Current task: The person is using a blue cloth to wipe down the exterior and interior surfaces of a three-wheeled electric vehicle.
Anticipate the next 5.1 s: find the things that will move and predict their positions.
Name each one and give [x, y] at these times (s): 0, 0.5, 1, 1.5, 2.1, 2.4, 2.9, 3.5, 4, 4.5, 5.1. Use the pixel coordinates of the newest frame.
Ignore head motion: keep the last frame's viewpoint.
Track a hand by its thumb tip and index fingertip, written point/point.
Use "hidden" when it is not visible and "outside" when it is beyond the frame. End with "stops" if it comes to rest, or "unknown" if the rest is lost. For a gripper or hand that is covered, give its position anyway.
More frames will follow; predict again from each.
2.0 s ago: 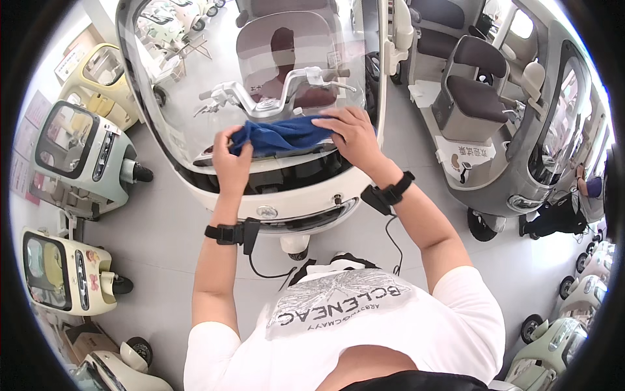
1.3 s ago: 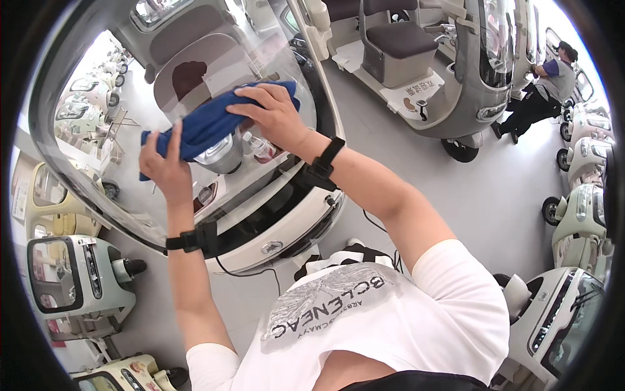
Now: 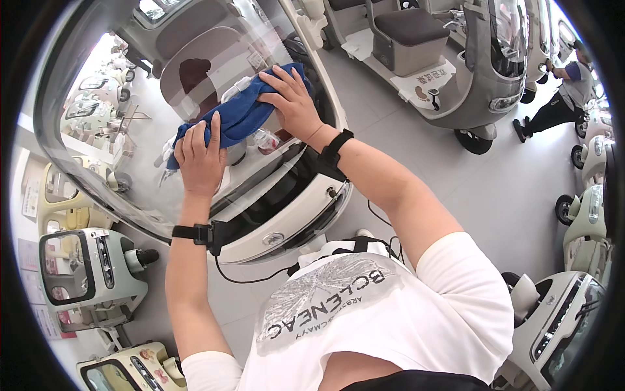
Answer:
blue cloth: [239, 115] [226, 82] [240, 101] [255, 119] [245, 110] [277, 163] [262, 142] [286, 170] [249, 161] [278, 199] [264, 201]
left hand: [223, 140]/[211, 115] [179, 105]/[177, 84] [204, 121]/[201, 103] [228, 151]/[230, 134] [222, 149]/[216, 131] [250, 192]/[254, 176] [234, 172]/[229, 152] [260, 194]/[261, 176] [220, 192]/[211, 176] [250, 227]/[252, 213] [241, 230]/[236, 216]
right hand: [272, 101]/[262, 94] [262, 67]/[241, 60] [274, 103]/[254, 95] [276, 116]/[258, 108] [280, 91]/[255, 84] [302, 150]/[285, 145] [312, 130]/[288, 121] [323, 166]/[304, 155] [294, 150]/[270, 140] [310, 185]/[289, 185] [302, 181]/[276, 183]

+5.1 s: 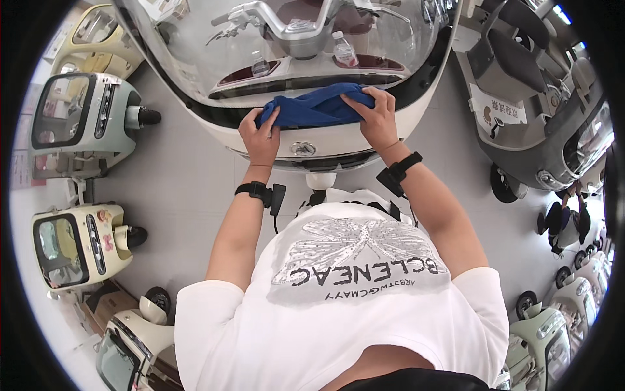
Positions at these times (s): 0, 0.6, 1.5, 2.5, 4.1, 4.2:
blue cloth: [317, 108] [311, 143] [290, 139] [230, 104] [243, 137] [243, 138]
left hand: [273, 124]/[279, 106] [275, 158]/[280, 143] [256, 151]/[256, 135] [204, 109]/[202, 96] [216, 137]/[218, 128] [217, 138]/[219, 129]
right hand: [366, 110]/[342, 97] [359, 147]/[333, 133] [336, 150]/[314, 138] [270, 113]/[246, 98] [275, 139]/[253, 133] [277, 140]/[255, 134]

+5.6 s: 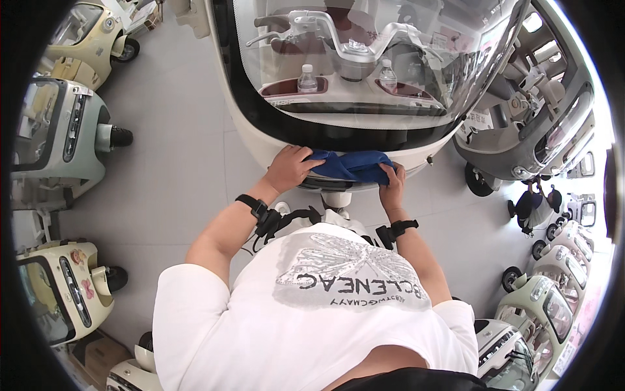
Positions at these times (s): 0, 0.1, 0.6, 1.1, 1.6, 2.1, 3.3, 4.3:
blue cloth: [350, 166] [353, 162] [329, 97] [311, 67] [305, 86] [302, 106] [257, 73] [261, 101]
left hand: [309, 165]/[322, 159] [306, 163]/[320, 154] [278, 99]/[276, 87] [243, 72]/[245, 56] [248, 91]/[254, 75] [256, 106]/[253, 88] [224, 67]/[223, 54] [231, 97]/[229, 83]
right hand: [387, 178]/[381, 159] [391, 173]/[385, 152] [379, 108]/[374, 82] [374, 75]/[363, 42] [353, 98]/[345, 73] [343, 126]/[343, 100] [283, 101]/[273, 87] [292, 119]/[286, 102]

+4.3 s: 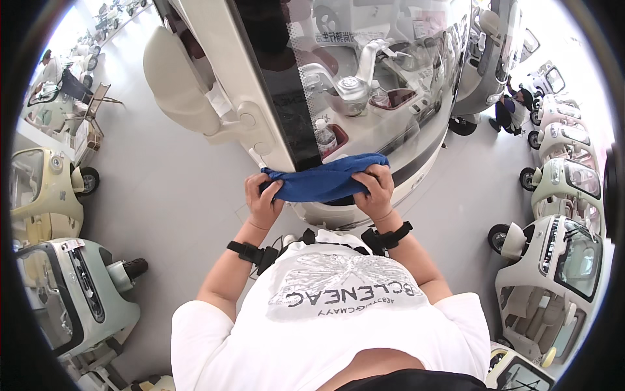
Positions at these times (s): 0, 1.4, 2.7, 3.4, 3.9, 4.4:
blue cloth: [323, 181] [336, 168] [362, 199] [372, 209] [367, 208] [338, 224]
left hand: [280, 189]/[278, 178] [289, 177]/[297, 170] [330, 202]/[346, 202] [348, 215]/[359, 211] [336, 218]/[347, 215] [302, 225]/[315, 218]
right hand: [358, 183]/[353, 172] [372, 173]/[376, 161] [387, 203]/[389, 190] [384, 211]/[390, 198] [385, 206]/[387, 193] [364, 227]/[365, 215]

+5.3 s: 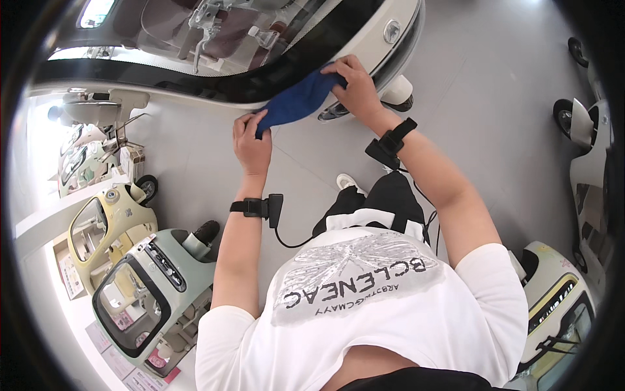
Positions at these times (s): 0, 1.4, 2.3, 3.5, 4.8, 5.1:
blue cloth: [296, 100] [264, 93] [230, 94] [259, 126] [236, 128] [226, 111]
left hand: [265, 128]/[267, 111] [236, 112]/[238, 100] [203, 118]/[196, 101] [228, 136]/[235, 121] [229, 135]/[235, 123] [205, 120]/[199, 108]
right hand: [336, 85]/[325, 70] [292, 77]/[273, 67] [283, 75]/[260, 52] [289, 110]/[284, 90] [295, 87]/[299, 96] [247, 130]/[249, 104]

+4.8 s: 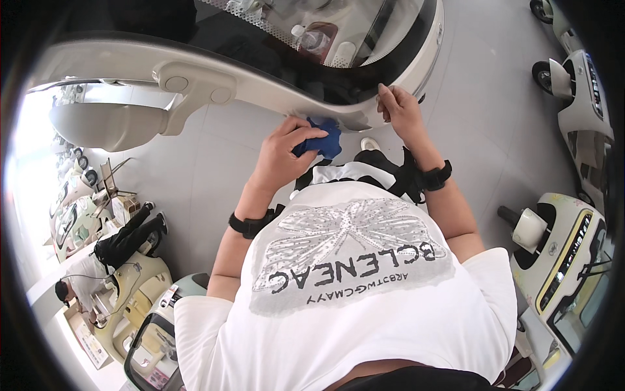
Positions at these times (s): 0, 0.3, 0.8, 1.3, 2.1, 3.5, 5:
blue cloth: [321, 138] [327, 116] [251, 84] [204, 65] [153, 91] [159, 120] [78, 74]
left hand: [310, 148]/[322, 132] [301, 129]/[310, 110] [204, 121]/[207, 112] [171, 115]/[168, 100] [113, 141]/[103, 137] [144, 133]/[133, 135] [81, 92]/[65, 81]
right hand: [375, 89]/[374, 98] [344, 138]/[343, 108] [317, 87]/[300, 69] [265, 41]/[235, 23] [213, 45]/[171, 43] [222, 102]/[176, 112] [108, 91]/[76, 82]

